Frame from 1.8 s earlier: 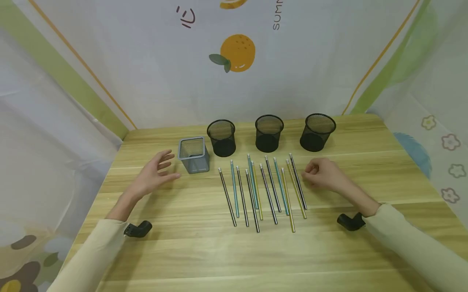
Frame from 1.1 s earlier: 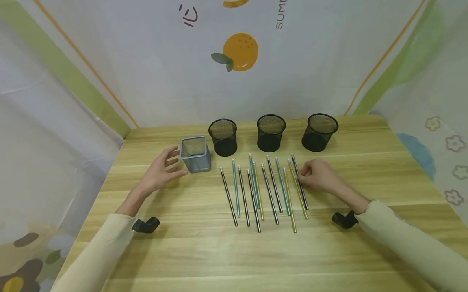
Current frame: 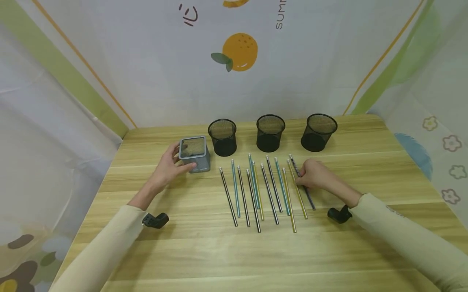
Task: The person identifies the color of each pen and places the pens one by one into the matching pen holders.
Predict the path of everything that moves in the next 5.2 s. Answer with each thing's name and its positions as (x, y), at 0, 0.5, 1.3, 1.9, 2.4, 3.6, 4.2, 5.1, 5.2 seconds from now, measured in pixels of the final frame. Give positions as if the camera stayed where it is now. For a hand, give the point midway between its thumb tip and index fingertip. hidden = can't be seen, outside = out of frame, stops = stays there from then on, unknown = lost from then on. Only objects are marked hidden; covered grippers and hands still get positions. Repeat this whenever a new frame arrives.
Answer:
dark blue pencil: (302, 182) (307, 182) (314, 175) (317, 164) (320, 154) (341, 123) (363, 108) (357, 111) (356, 113)
right hand: (300, 182) (301, 180) (309, 174) (313, 162) (316, 155) (337, 127) (354, 114) (351, 116) (349, 117)

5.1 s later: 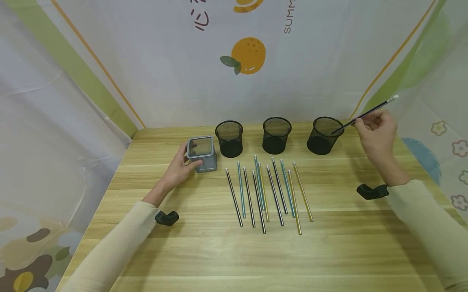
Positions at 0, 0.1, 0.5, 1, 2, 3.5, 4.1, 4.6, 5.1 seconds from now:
dark blue pencil: (364, 114) (363, 116) (357, 120) (341, 132) stops
right hand: (358, 119) (356, 120) (350, 126) (344, 136) (332, 152) (307, 168) (299, 178) stops

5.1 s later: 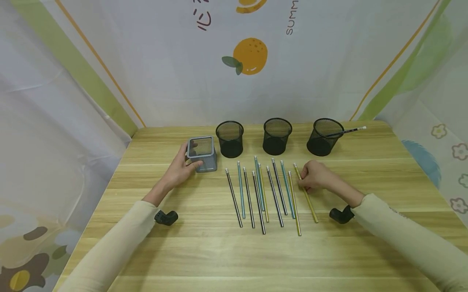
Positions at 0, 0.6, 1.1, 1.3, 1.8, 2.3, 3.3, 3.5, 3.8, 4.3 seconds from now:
yellow pencil: (306, 193) (307, 190) (313, 187) (313, 185) (312, 177) (313, 165) (318, 131) (321, 125) (323, 121) (320, 118)
right hand: (298, 182) (299, 180) (304, 176) (305, 173) (308, 165) (309, 155) (317, 130) (319, 125) (322, 120) (318, 118)

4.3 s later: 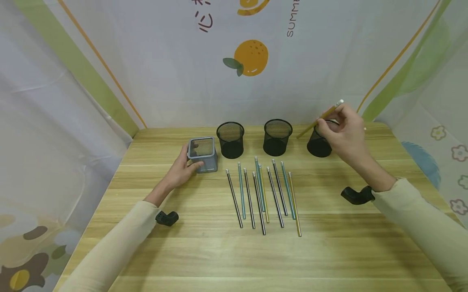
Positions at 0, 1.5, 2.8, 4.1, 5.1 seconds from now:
yellow pencil: (320, 119) (291, 125) (286, 134) stops
right hand: (318, 119) (291, 123) (291, 156) (293, 180) (293, 190)

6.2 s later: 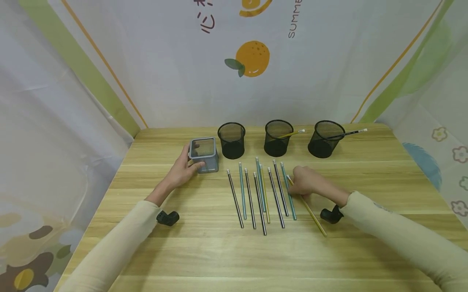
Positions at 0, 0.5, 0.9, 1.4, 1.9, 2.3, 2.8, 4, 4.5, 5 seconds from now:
yellow pencil: (306, 206) (315, 204) (313, 201) (314, 197) (313, 191) (311, 186) (307, 181) (309, 160) (311, 147) (313, 134)
right hand: (294, 190) (304, 188) (303, 185) (301, 180) (302, 174) (303, 169) (301, 163) (308, 145) (316, 134) (320, 126)

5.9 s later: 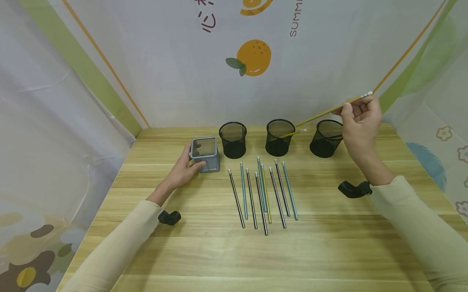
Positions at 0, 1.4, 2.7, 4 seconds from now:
yellow pencil: (331, 110) (310, 124) (291, 134) (291, 134)
right hand: (345, 102) (320, 119) (303, 151) (292, 173)

